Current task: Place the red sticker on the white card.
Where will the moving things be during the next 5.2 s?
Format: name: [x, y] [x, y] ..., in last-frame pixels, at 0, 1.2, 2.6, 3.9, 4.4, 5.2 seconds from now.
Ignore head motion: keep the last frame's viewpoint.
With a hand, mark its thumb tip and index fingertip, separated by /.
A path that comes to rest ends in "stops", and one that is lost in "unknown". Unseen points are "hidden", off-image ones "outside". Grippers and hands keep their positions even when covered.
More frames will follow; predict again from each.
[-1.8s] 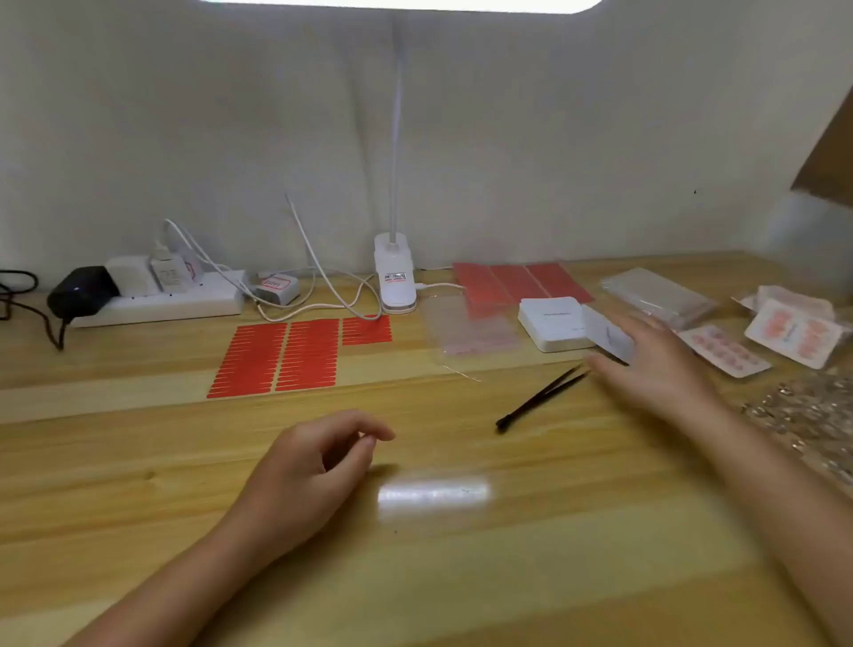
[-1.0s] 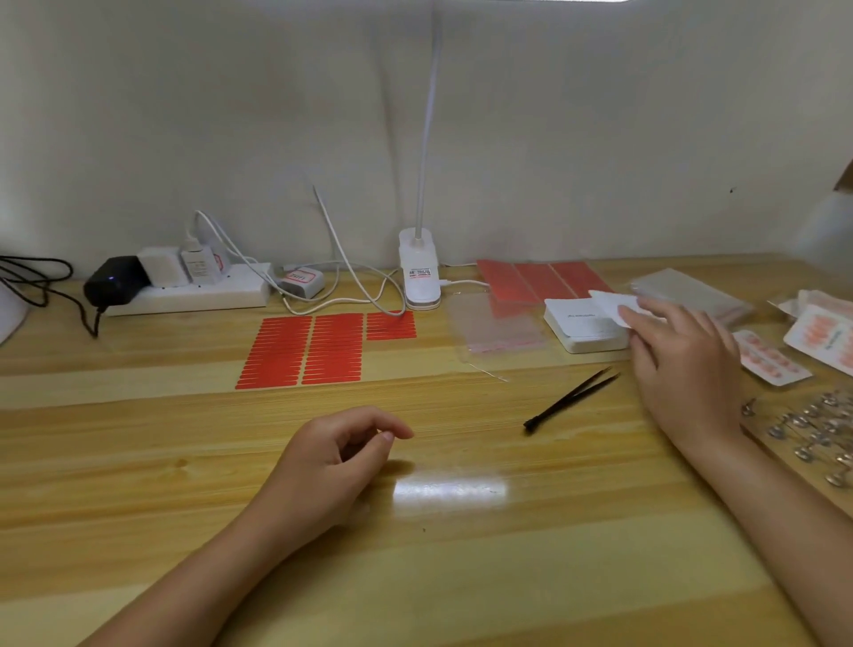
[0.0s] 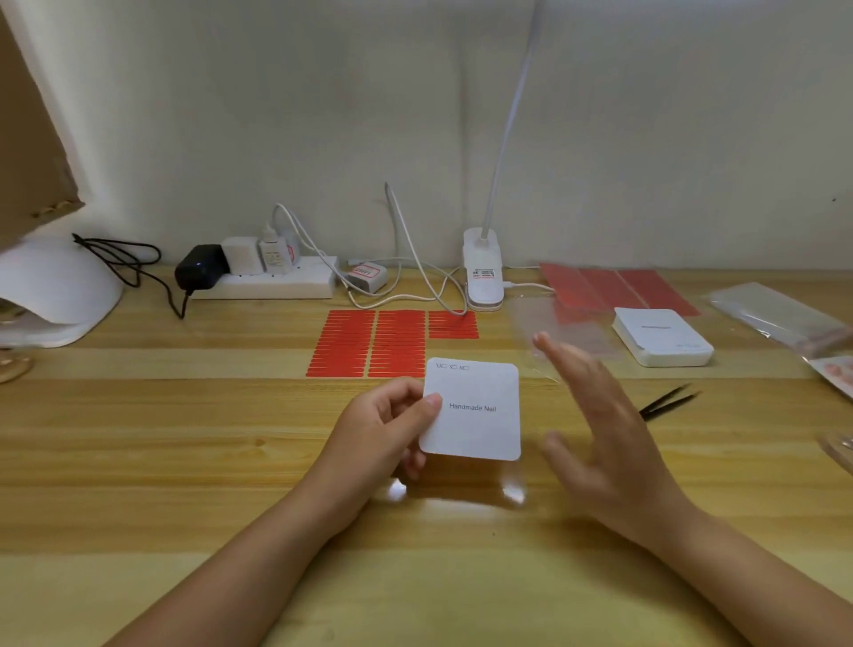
white Handmade Nail card: [472, 408] [478, 457] [470, 459] stops
black tweezers: [664, 404] [664, 404] [532, 310] [476, 349] [479, 344] [516, 325]
left hand: [439, 396]/[451, 408] [451, 442]/[467, 443] [416, 338]/[422, 324] [425, 341]/[426, 320] stops
right hand: [538, 429]/[528, 331] [553, 395]/[529, 390] [491, 305]/[489, 295] [448, 351]/[451, 354] [451, 346]/[453, 347] [476, 317]/[482, 313]

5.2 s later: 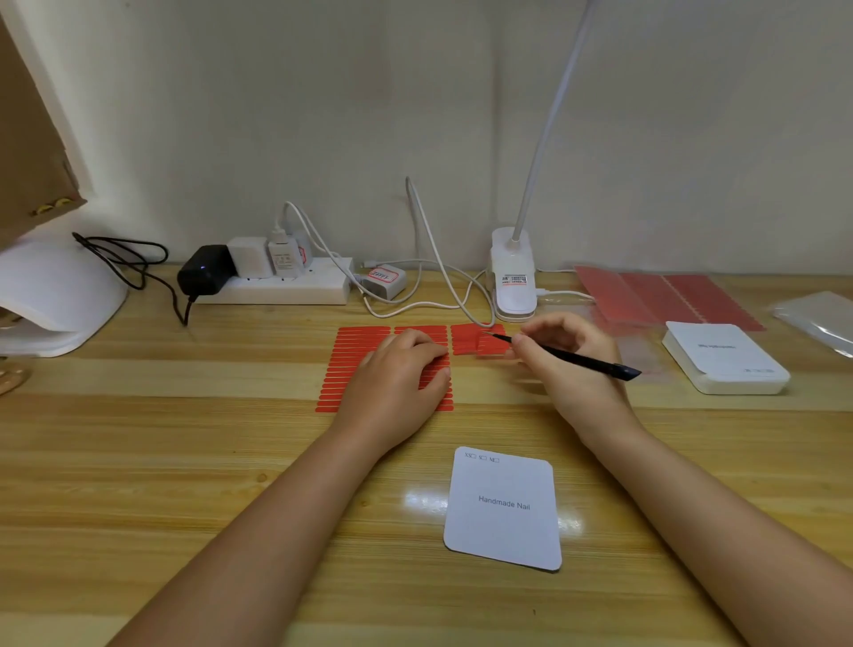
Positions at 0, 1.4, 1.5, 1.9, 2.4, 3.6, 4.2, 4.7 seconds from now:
white Handmade Nail card: [503, 506] [503, 506] [503, 506] [504, 506] [510, 481] [514, 465] [519, 480] [522, 486]
black tweezers: [566, 356] [702, 310] [746, 290] [791, 355] [740, 447] [712, 493] [709, 506] [702, 513]
red sticker strip: [481, 343] [594, 267] [626, 243] [612, 311] [586, 388] [559, 404] [545, 417] [535, 430]
left hand: [449, 360]/[450, 334] [456, 360]/[469, 342] [472, 403]/[489, 381] [503, 562]/[507, 447] [517, 509]/[511, 418] [480, 439]/[519, 437] [480, 450]/[527, 449] [481, 454]/[543, 470]
right hand: [510, 334]/[517, 331] [644, 266]/[669, 264] [680, 243]/[711, 243] [688, 293]/[722, 295] [645, 382]/[669, 383] [606, 419]/[634, 429] [605, 435]/[630, 439] [594, 446]/[622, 448]

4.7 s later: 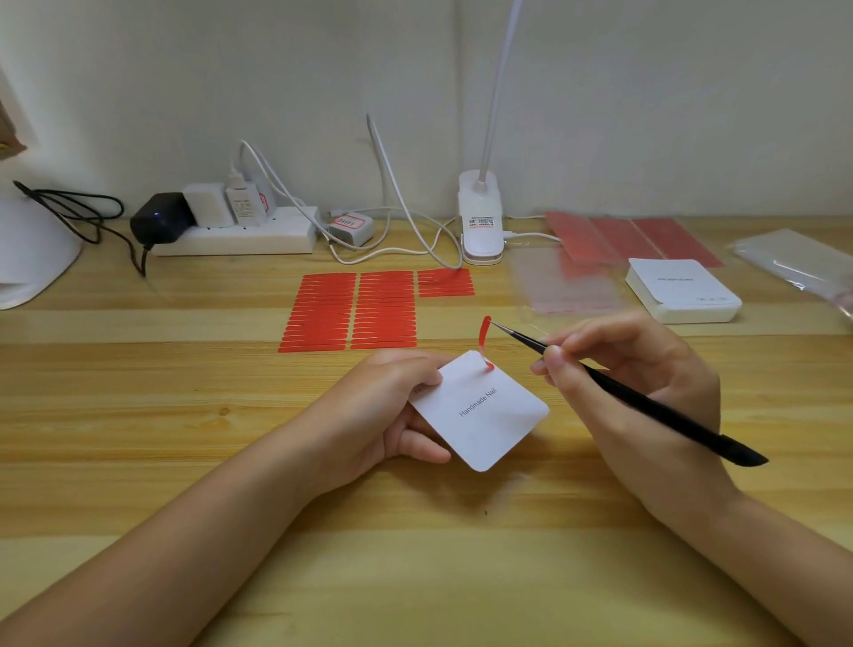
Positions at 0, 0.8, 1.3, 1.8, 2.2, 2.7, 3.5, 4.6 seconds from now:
black tweezers: [629, 395] [618, 405] [605, 413] [599, 417] [591, 424] [585, 433] [581, 447] [568, 475]
red sticker strip: [482, 340] [472, 358] [467, 369] [467, 373] [467, 374] [464, 376] [460, 381] [469, 387]
left hand: [440, 379]/[494, 384] [440, 377]/[486, 370] stops
right hand: [539, 353]/[562, 347] [519, 374]/[542, 365] [516, 385]/[530, 384] [509, 392]/[520, 386] [506, 401]/[516, 406] [498, 408]/[499, 406] [491, 417]/[492, 424] [487, 431]/[491, 441]

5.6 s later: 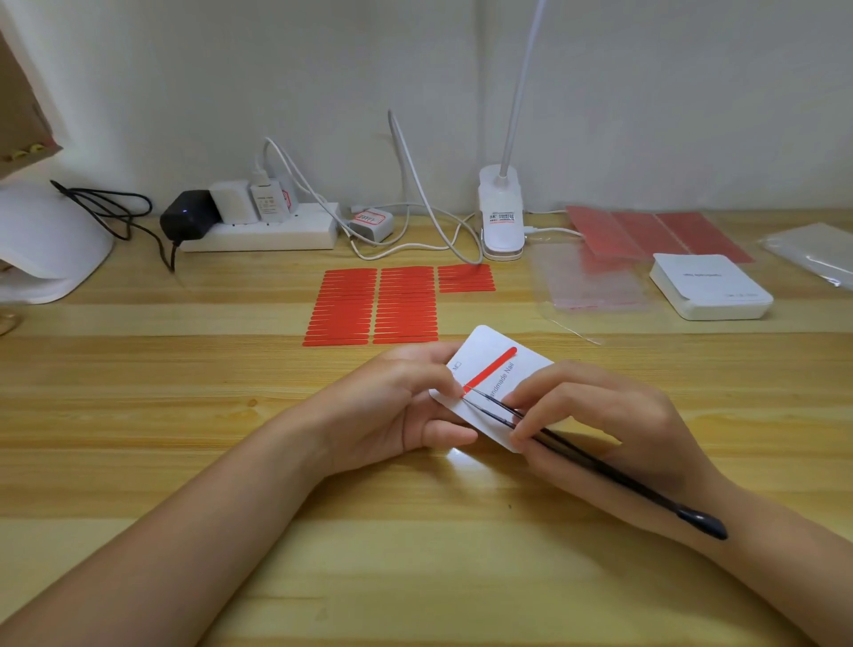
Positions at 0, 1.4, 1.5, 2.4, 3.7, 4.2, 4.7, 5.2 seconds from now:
white Handmade Nail card: [490, 383] [492, 376] [493, 376] [497, 385] [494, 394] [494, 395] [500, 399] [503, 395]
black tweezers: [593, 464] [641, 380] [641, 380] [640, 388] [626, 409] [623, 414] [648, 377] [653, 370]
red sticker strip: [489, 370] [481, 361] [482, 362] [482, 372] [475, 385] [476, 387] [487, 384] [490, 376]
left hand: [465, 406]/[524, 371] [460, 374]/[500, 337] [459, 376]/[499, 339] [462, 386]/[513, 361] [450, 394]/[505, 380] [452, 393]/[504, 378] [457, 391]/[511, 374] [466, 378]/[508, 371]
right hand: [518, 429]/[518, 433] [557, 359]/[571, 356] [553, 359]/[568, 357] [550, 368]/[558, 365] [537, 399]/[552, 413] [533, 404]/[543, 414] [557, 368]/[578, 371] [596, 370]/[592, 361]

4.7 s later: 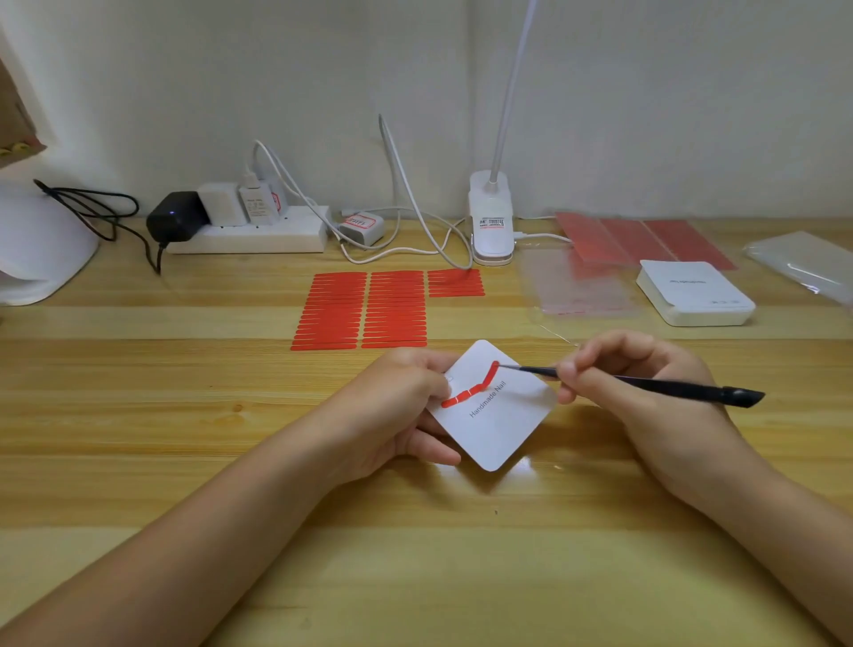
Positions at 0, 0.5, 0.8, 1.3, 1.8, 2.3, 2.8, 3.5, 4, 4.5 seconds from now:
white Handmade Nail card: [488, 404] [490, 401] [502, 407] [503, 412] [517, 411] [528, 394] [512, 414] [509, 412] [509, 390] [511, 434]
black tweezers: [632, 383] [636, 376] [664, 354] [708, 401] [615, 383] [621, 370] [555, 379] [565, 373] [664, 336] [674, 342]
red sticker strip: [475, 390] [477, 381] [490, 388] [493, 393] [505, 391] [521, 371] [538, 392] [513, 375] [585, 355] [581, 348]
left hand: [445, 396]/[499, 379] [454, 384]/[496, 376] [467, 378]/[507, 371] [473, 381]/[511, 371] [491, 362]/[531, 345] [501, 392]/[521, 354] [508, 398]/[529, 384] [488, 390]/[515, 386] [470, 379]/[490, 374] [500, 385]/[490, 347]
right hand: [544, 373]/[563, 377] [580, 376]/[577, 367] [606, 358]/[577, 345] [603, 387]/[627, 390] [524, 390]/[552, 366] [532, 376]/[559, 349] [507, 375]/[532, 380] [512, 373]/[547, 370] [597, 330]/[648, 336] [588, 319]/[650, 319]

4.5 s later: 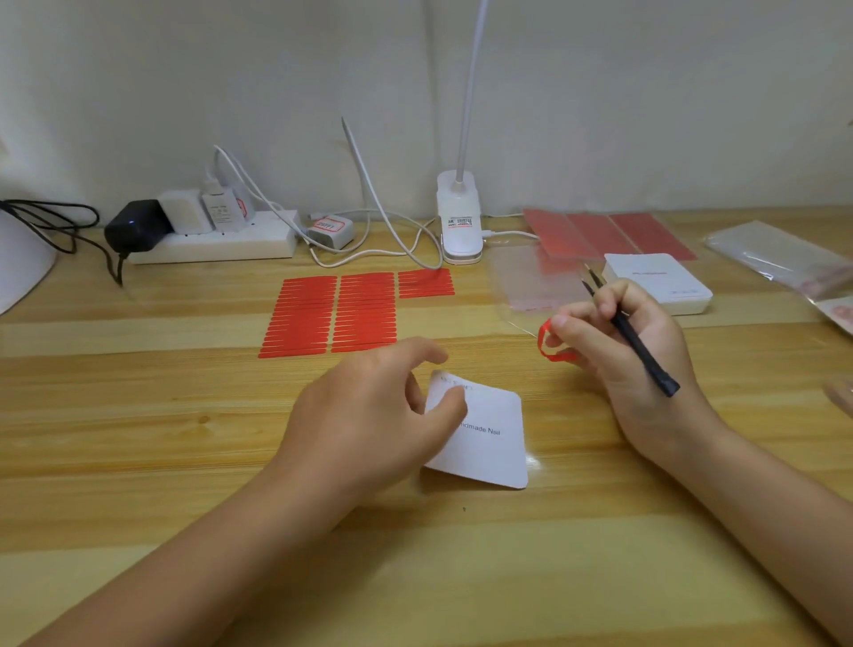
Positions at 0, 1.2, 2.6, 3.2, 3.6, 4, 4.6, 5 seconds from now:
black tweezers: [629, 334] [579, 369] [582, 356] [586, 373] [556, 394] [541, 394] [533, 397] [531, 397]
red sticker strip: [542, 343] [488, 348] [486, 344] [476, 380] [474, 408] stops
left hand: [462, 384]/[455, 346] [486, 349]/[483, 361] [467, 346]/[466, 364] [439, 382]/[440, 396] [445, 396]/[437, 412] [445, 398]/[435, 416] [445, 399]/[428, 411] [448, 398]/[433, 409]
right hand: [548, 315]/[605, 312] [499, 361]/[540, 356] [504, 353]/[556, 351] [503, 373]/[544, 364] [501, 404]/[526, 391] [497, 404]/[519, 390] [498, 408]/[514, 396] [500, 409]/[514, 397]

